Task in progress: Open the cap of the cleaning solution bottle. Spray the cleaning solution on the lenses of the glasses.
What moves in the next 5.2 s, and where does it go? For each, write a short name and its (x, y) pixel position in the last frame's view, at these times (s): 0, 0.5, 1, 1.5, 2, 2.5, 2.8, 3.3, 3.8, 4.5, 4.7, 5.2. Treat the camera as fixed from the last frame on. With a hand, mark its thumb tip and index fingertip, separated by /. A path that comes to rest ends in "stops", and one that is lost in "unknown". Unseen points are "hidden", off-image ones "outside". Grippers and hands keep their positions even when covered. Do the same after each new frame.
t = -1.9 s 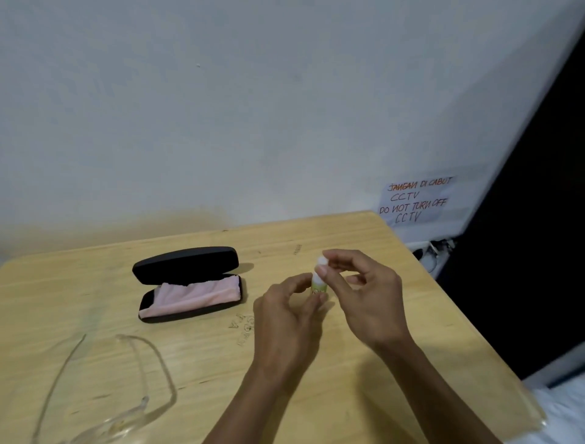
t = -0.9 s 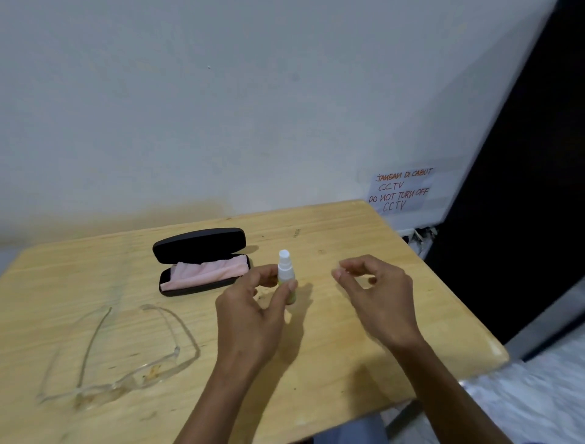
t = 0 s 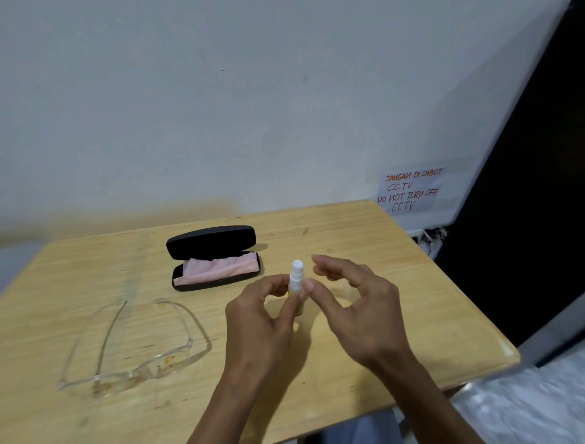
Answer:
small spray bottle with green label: (296, 287) (278, 307) (263, 334) (251, 342) (195, 317) (185, 284) (187, 278) (180, 263) (174, 267) (161, 336) (185, 298) (192, 279)
clear-framed glasses: (135, 359) (135, 359) (157, 344) (155, 333) (127, 295) (147, 275) (146, 262) (147, 258) (144, 257) (122, 236) (102, 221) (96, 219)
left hand: (302, 291)/(297, 280) (228, 337)/(218, 311) (134, 379)/(131, 370) (126, 345)/(126, 345) (53, 312)/(82, 315) (98, 294)/(107, 290) (98, 275)/(105, 273) (96, 268)/(104, 270) (84, 267)/(96, 270) (63, 240)/(62, 250) (34, 229)/(40, 234) (18, 233)/(21, 233)
right hand: (307, 285)/(312, 259) (283, 280)/(281, 261) (261, 297)/(253, 283) (241, 313)/(239, 288) (165, 276)/(167, 248) (140, 280)/(137, 222) (145, 272)/(138, 220) (136, 245)/(135, 208) (127, 252)/(126, 216) (104, 334)/(85, 295) (150, 266)/(148, 252) (154, 246)/(147, 238)

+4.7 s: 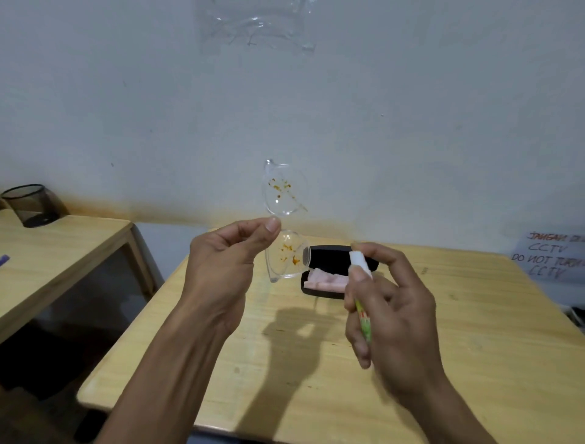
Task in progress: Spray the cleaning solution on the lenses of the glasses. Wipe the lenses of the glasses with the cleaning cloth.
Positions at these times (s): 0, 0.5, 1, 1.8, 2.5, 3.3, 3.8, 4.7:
small spray bottle with green label: (362, 298) (363, 283) (375, 250) (399, 270) (469, 294) (457, 288) (449, 285) (449, 285)
clear-framed glasses: (285, 222) (285, 220) (304, 249) (292, 252) (285, 294) (290, 282) (279, 279) (308, 292)
pink cleaning cloth: (326, 282) (326, 282) (326, 282) (326, 282) (326, 282) (326, 282) (343, 275) (363, 255)
left hand: (277, 221)/(278, 225) (273, 222)/(275, 222) (293, 253)/(293, 258) (285, 256)/(287, 259) (286, 283)/(282, 283) (287, 274)/(285, 280) (275, 278)/(273, 282) (307, 289)/(304, 294)
right hand: (350, 265)/(353, 255) (347, 251)/(337, 243) (356, 220)/(352, 214) (388, 242)/(380, 224) (453, 274)/(467, 262) (398, 274)/(403, 257) (362, 288)/(365, 283) (364, 232)/(359, 242)

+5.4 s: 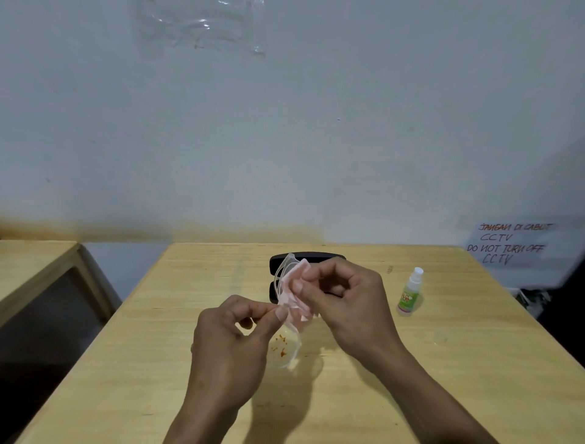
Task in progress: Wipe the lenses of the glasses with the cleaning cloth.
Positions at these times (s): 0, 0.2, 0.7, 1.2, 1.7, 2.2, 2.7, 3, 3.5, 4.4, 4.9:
clear-framed glasses: (287, 313) (287, 314) (288, 312) (286, 313) (285, 306) (284, 302) (279, 303) (287, 309) (282, 302) (288, 296) (283, 295)
pink cleaning cloth: (298, 293) (298, 294) (295, 294) (298, 293) (295, 279) (289, 273) (291, 279) (295, 279) (301, 282) (295, 267) (307, 277)
left hand: (287, 307)/(287, 316) (286, 306)/(286, 315) (288, 306)/(288, 313) (288, 305)/(290, 312) (283, 301)/(285, 309) (287, 286)/(287, 290) (280, 287)/(284, 297) (287, 294)/(287, 297) (279, 291)/(282, 303) (285, 283)/(287, 287) (283, 281)/(281, 292)
right hand: (296, 285)/(304, 283) (299, 281)/(300, 266) (299, 280)/(292, 267) (288, 283)/(288, 271) (290, 278)/(294, 265) (280, 272)/(290, 265) (278, 275)/(287, 269) (288, 261)/(297, 261) (293, 281)/(302, 275) (282, 246)/(294, 247) (297, 263)/(308, 260)

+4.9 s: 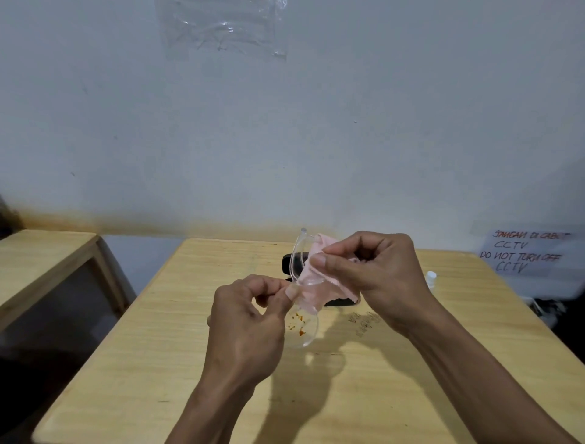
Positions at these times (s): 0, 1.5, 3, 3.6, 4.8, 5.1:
clear-framed glasses: (300, 291) (307, 295) (299, 243) (292, 246) (298, 243) (300, 245)
pink cleaning cloth: (324, 275) (325, 270) (312, 282) stops
left hand: (300, 278)/(298, 289) (309, 282)/(308, 289) (295, 241)/(296, 251) (288, 242)/(286, 253) (296, 243)/(296, 254) (298, 246)/(298, 258)
right hand: (315, 261)/(325, 259) (321, 252)/(325, 246) (309, 270)/(309, 262) (308, 276)/(312, 267) (302, 270)/(308, 262) (312, 273)/(320, 264)

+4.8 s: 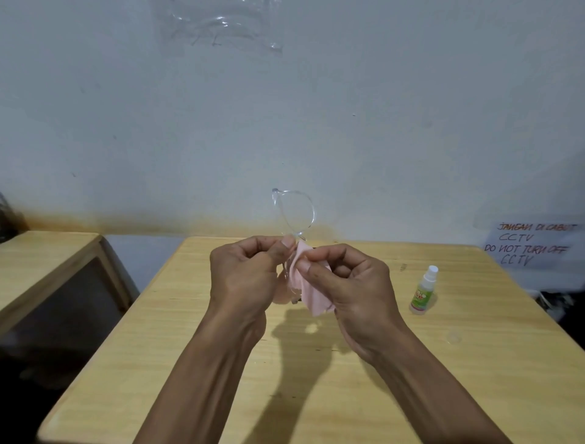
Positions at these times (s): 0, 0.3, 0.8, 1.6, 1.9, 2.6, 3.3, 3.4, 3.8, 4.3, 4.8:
clear-framed glasses: (294, 239) (297, 241) (290, 239) (289, 243) (294, 239) (287, 242) (289, 246) (292, 247) (296, 252) (292, 250) (277, 258)
pink cleaning cloth: (310, 279) (312, 281) (308, 277) (320, 277) (315, 277) (314, 282) (319, 288) (320, 288) (328, 281) (324, 279) (340, 286)
left hand: (293, 239)/(292, 250) (295, 242)/(295, 254) (286, 237)/(285, 250) (286, 236)/(286, 250) (289, 235)/(288, 251) (285, 235)/(282, 250) (288, 243)/(285, 257) (291, 243)/(288, 258) (292, 248)/(292, 262) (288, 244)/(289, 256) (270, 250)/(267, 264)
right hand: (299, 266)/(305, 258) (308, 269)/(317, 260) (296, 271)/(300, 262) (310, 269)/(319, 262) (295, 273)/(299, 263) (305, 279)/(312, 275) (306, 286)/(315, 282) (314, 283)/(323, 279) (322, 268)/(331, 261) (319, 267)/(328, 259) (339, 273)/(345, 265)

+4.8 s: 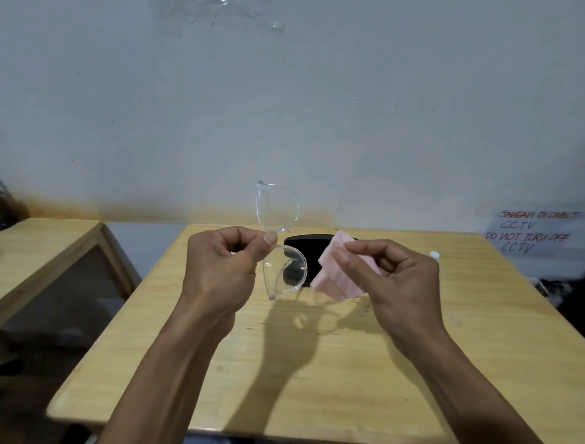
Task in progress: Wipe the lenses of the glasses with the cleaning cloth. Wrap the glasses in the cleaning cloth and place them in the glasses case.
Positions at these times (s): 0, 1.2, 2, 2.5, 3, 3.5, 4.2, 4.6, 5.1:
clear-framed glasses: (280, 239) (249, 321) (237, 307) stops
pink cleaning cloth: (342, 268) (373, 313) (349, 340) (359, 311) (370, 296) (374, 307) (349, 320) (352, 297) (361, 294)
left hand: (272, 233)/(269, 247) (248, 324)/(243, 303) (324, 297)/(328, 307) (324, 276)/(319, 295) (321, 268)/(315, 288) (351, 281)/(352, 289) (344, 250)/(338, 288) (361, 283)/(343, 296) (320, 252)/(320, 271)
right hand: (341, 256)/(347, 248) (376, 294)/(381, 287) (352, 344)/(351, 310) (372, 303)/(366, 303) (387, 260)/(386, 296) (372, 253)/(382, 296) (348, 277)/(350, 269) (361, 259)/(363, 267) (381, 252)/(388, 241)

